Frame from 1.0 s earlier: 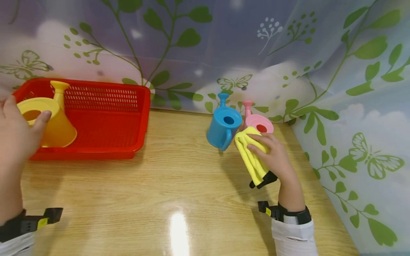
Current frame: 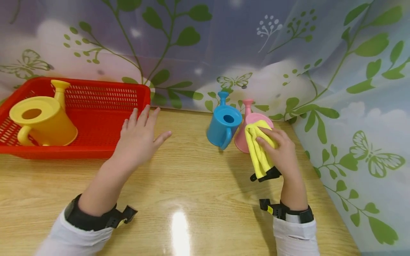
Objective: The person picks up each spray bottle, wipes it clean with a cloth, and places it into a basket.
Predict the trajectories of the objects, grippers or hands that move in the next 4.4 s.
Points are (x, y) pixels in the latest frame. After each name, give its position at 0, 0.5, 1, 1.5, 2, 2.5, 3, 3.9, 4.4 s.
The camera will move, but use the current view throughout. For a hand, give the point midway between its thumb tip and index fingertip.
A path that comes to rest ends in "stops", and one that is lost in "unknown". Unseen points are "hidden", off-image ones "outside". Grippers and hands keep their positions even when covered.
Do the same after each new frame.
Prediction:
blue watering can: (224, 125) (224, 125) (224, 125) (224, 125) (224, 125) (223, 127) (218, 131) (204, 131) (201, 126)
yellow cloth with black trim: (260, 148) (261, 148) (262, 148) (262, 148) (261, 147) (260, 148) (258, 148) (249, 147) (234, 147)
left hand: (166, 122) (198, 136) (216, 140) (225, 139) (230, 142) (225, 139) (214, 132) (190, 130) (186, 127)
right hand: (256, 134) (257, 133) (258, 133) (258, 133) (257, 134) (256, 134) (253, 134) (244, 136) (231, 138)

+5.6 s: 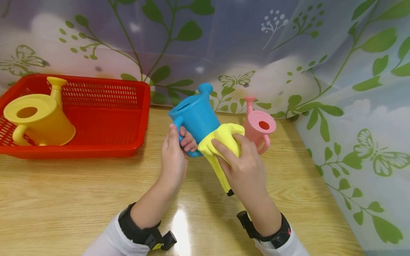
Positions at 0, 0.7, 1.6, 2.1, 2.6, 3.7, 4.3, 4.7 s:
blue watering can: (197, 119) (196, 122) (190, 121) (188, 121) (190, 118) (189, 118) (188, 116) (189, 119)
yellow cloth with black trim: (219, 149) (214, 132) (208, 123) (207, 123) (208, 131) (217, 150) (215, 147) (212, 138)
left hand: (179, 129) (187, 135) (184, 133) (182, 132) (177, 129) (166, 126) (167, 128) (172, 131)
right hand: (215, 148) (209, 130) (202, 120) (201, 121) (203, 129) (212, 151) (210, 147) (205, 138)

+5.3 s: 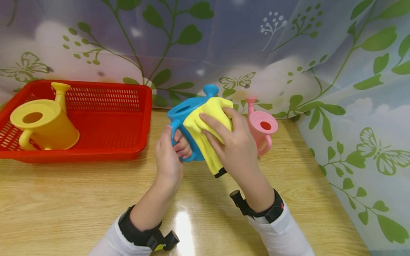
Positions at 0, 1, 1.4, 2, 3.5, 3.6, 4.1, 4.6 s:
yellow cloth with black trim: (208, 128) (208, 125) (211, 131) (217, 143) (222, 148) (222, 146) (218, 135) (216, 124)
right hand: (203, 125) (204, 121) (206, 128) (211, 139) (218, 143) (217, 141) (214, 128) (213, 117)

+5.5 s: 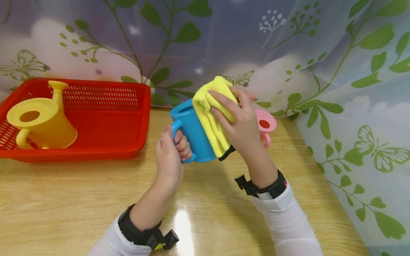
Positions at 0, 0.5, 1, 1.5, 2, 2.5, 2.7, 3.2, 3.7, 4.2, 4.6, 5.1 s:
blue watering can: (194, 129) (190, 126) (188, 123) (189, 123) (190, 122) (190, 122) (190, 122) (191, 123) (193, 125) (195, 126) (197, 124) (198, 125)
yellow cloth with black trim: (213, 113) (214, 121) (216, 130) (221, 140) (224, 147) (227, 151) (227, 150) (227, 144) (225, 133) (221, 119) (224, 111) (225, 109)
left hand: (176, 134) (172, 132) stops
right hand: (211, 103) (212, 113) (211, 122) (217, 133) (220, 140) (223, 142) (223, 140) (222, 133) (222, 121) (220, 108) (223, 99) (224, 97)

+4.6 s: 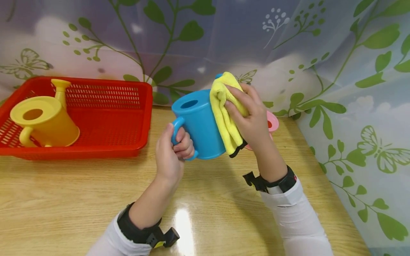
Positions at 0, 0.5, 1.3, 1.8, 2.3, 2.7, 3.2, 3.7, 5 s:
yellow cloth with black trim: (226, 111) (228, 108) (230, 127) (232, 138) (235, 149) (237, 147) (235, 134) (233, 123) (234, 133)
left hand: (177, 134) (178, 135) (174, 133) (172, 133) (167, 131) (169, 133) (172, 135) (174, 136) (169, 135)
right hand: (226, 98) (227, 96) (226, 115) (228, 127) (230, 136) (230, 135) (230, 122) (230, 111) (231, 122)

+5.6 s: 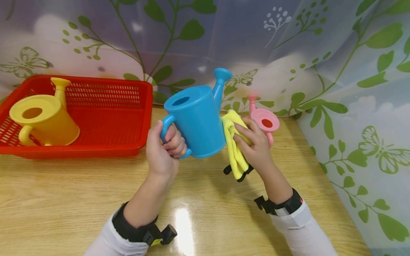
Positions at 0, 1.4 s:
yellow cloth with black trim: (235, 142) (236, 109)
right hand: (231, 130) (235, 98)

